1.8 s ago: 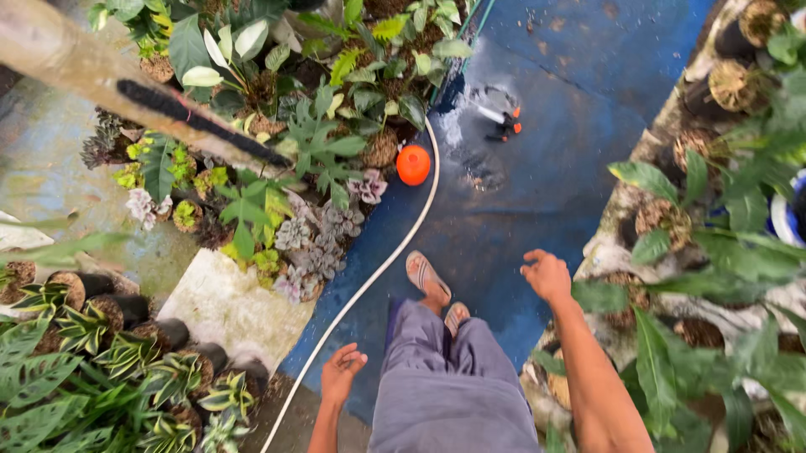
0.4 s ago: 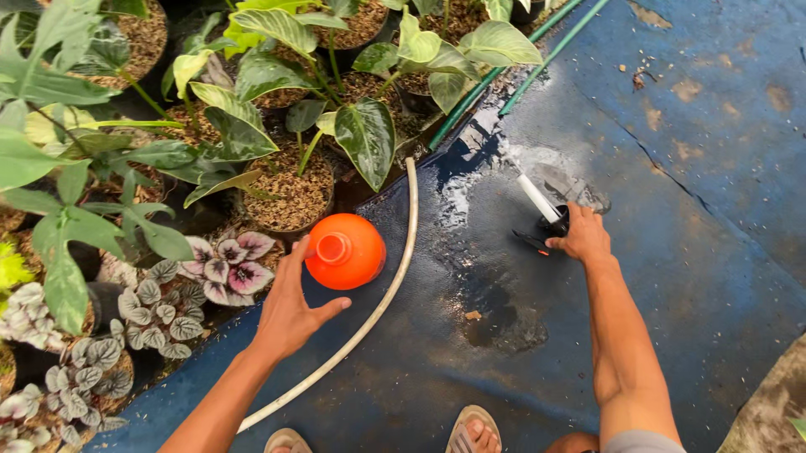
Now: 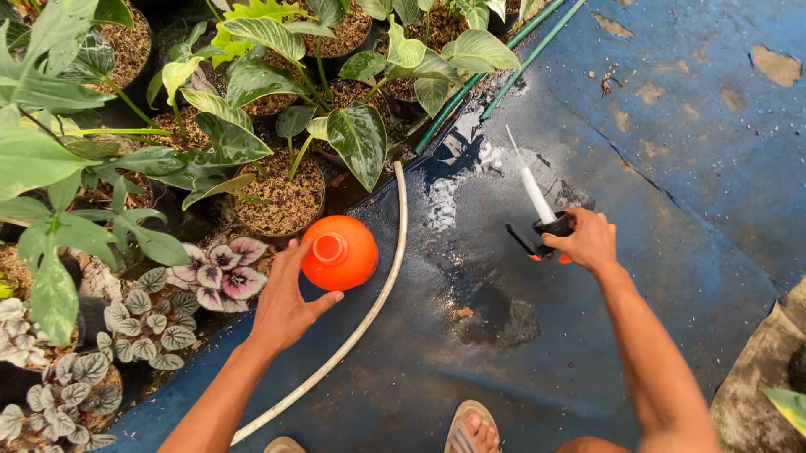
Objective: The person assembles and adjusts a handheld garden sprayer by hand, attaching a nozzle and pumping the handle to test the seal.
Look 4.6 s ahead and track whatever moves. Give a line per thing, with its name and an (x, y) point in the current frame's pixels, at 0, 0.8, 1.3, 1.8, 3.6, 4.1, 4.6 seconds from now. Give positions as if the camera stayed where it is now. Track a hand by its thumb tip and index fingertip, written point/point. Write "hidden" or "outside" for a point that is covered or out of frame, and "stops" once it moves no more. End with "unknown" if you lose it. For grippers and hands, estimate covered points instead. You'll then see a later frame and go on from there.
orange sprayer bottle: (339, 253) (340, 253) (339, 254) (346, 246) (329, 332) (340, 333) (335, 309)
black and orange sprayer pump head with white tube: (553, 228) (481, 258) (414, 254) (539, 294) hidden hidden (583, 314)
left hand: (341, 298)/(307, 237) (313, 289)/(301, 228) (313, 299)/(301, 230) (358, 278)/(310, 210) (299, 379)/(306, 352) (331, 364)/(330, 328) (326, 356)/(306, 316)
right hand: (548, 240)/(567, 219) (496, 287)/(451, 203) (435, 288)/(417, 204) (565, 327)/(534, 243) unknown

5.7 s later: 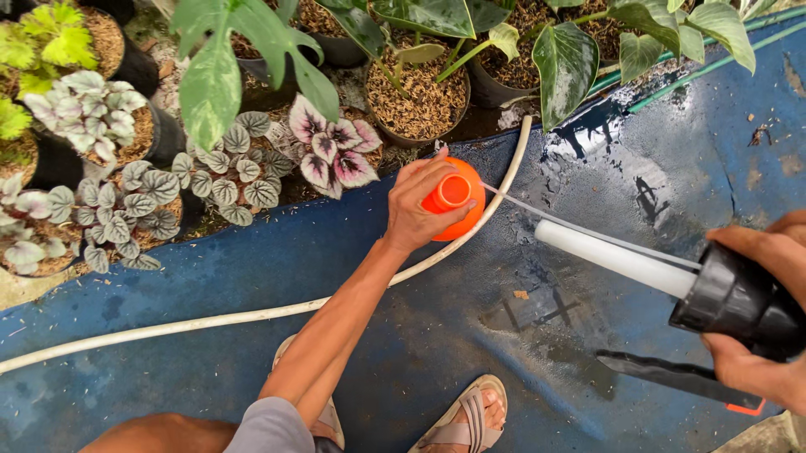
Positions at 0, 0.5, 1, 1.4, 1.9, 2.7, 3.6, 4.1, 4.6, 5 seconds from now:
orange sprayer bottle: (455, 199) (448, 199) (442, 205) (433, 203) (421, 208) (433, 207) (415, 212) (407, 216) (400, 221) (395, 230)
black and orange sprayer pump head with white tube: (737, 302) (628, 225) (505, 199) (456, 209) (443, 208) (448, 195) (445, 196) (435, 207) (433, 193) (424, 207)
left hand: (470, 204)/(455, 172) (460, 232)/(431, 158) (435, 229)/(426, 161) (453, 235)/(430, 163) (459, 234)/(427, 163) (455, 225)/(435, 169) (444, 231)/(425, 174) (391, 210)/(378, 165) (352, 44)/(338, 67) (395, 159)/(397, 126)
right hand: (716, 337)/(716, 238) (630, 265)/(638, 170) (518, 254)/(561, 187) (475, 226)/(476, 191) (454, 219)/(447, 178) (435, 215)/(446, 150) (440, 208)/(466, 169) (485, 213)/(426, 183) (429, 208)/(456, 155) (406, 198)/(420, 147)

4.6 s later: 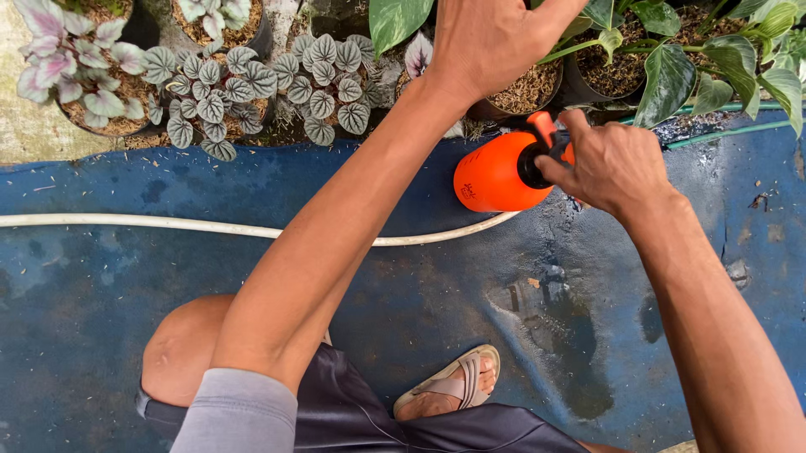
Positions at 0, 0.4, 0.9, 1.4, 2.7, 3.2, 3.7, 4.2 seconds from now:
black and orange sprayer pump head with white tube: (544, 156) (545, 163) (557, 160) stops
left hand: outside/(541, 12) (538, 113)/(526, 87) (542, 132)/(531, 84) (532, 102)/(523, 50) (518, 112)/(515, 77) (509, 154)/(517, 120) (549, 131)/(556, 117) (556, 215)/(543, 145)
right hand: (541, 167)/(576, 127) (541, 149)/(554, 110) (631, 143)/(611, 129) (619, 136)/(621, 131) (620, 113)/(619, 159) (590, 149)/(595, 181) (581, 203)/(571, 192) (594, 157)/(554, 116)

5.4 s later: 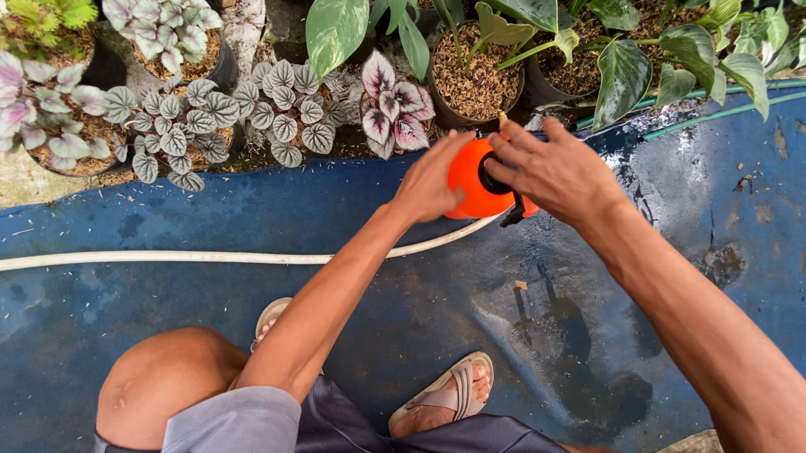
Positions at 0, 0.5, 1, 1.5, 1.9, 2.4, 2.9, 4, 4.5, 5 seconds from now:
left hand: (461, 191)/(468, 134) (466, 222)/(466, 143) (470, 222)/(453, 152) stops
right hand: (534, 180)/(489, 157) (499, 193)/(530, 166) (529, 191)/(493, 134) (535, 188)/(520, 141) (521, 202)/(534, 147) (515, 198)/(542, 155) (512, 198)/(546, 160) (510, 194)/(545, 161) (505, 194)/(543, 160) (516, 198)/(492, 161)

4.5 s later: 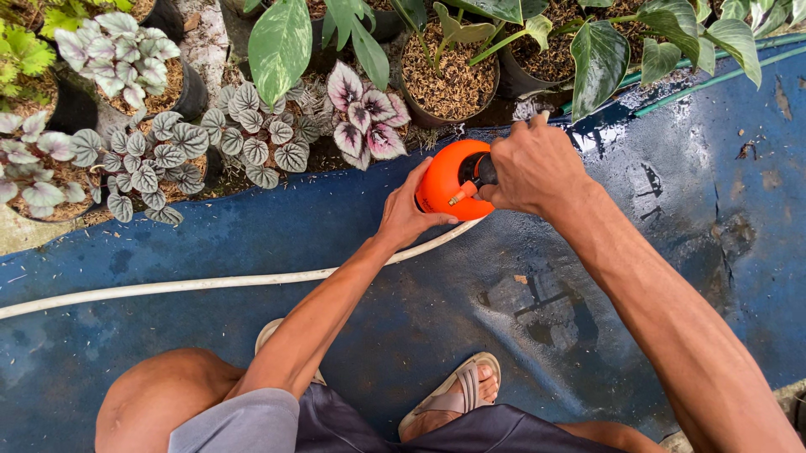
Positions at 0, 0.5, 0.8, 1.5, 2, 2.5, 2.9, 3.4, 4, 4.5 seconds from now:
orange sprayer bottle: (455, 181) (454, 182) (464, 190) (639, 322) hidden hidden hidden hidden hidden hidden
black and orange sprayer pump head with white tube: (480, 172) (478, 178) (479, 190) outside hidden hidden hidden hidden hidden hidden
left hand: (455, 224)/(427, 155) (453, 225)/(425, 157) (445, 226)/(420, 169) (460, 292)/(508, 293) unknown
right hand: (484, 197)/(519, 159) (495, 200)/(467, 165) (493, 204)/(465, 182) outside unknown

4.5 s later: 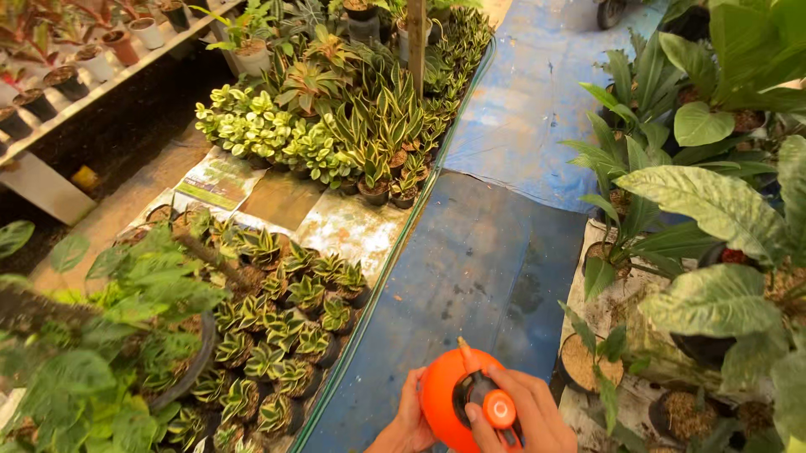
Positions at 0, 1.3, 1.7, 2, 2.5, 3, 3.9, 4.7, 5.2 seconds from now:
orange sprayer bottle: (461, 396) outside outside outside outside outside outside outside outside
black and orange sprayer pump head with white tube: (487, 403) outside outside outside outside outside outside outside outside
left hand: (428, 367)/(470, 364) (545, 7)/(564, 10) outside outside outside outside outside outside outside
right hand: (474, 407)/(493, 369) outside outside outside outside outside outside outside outside

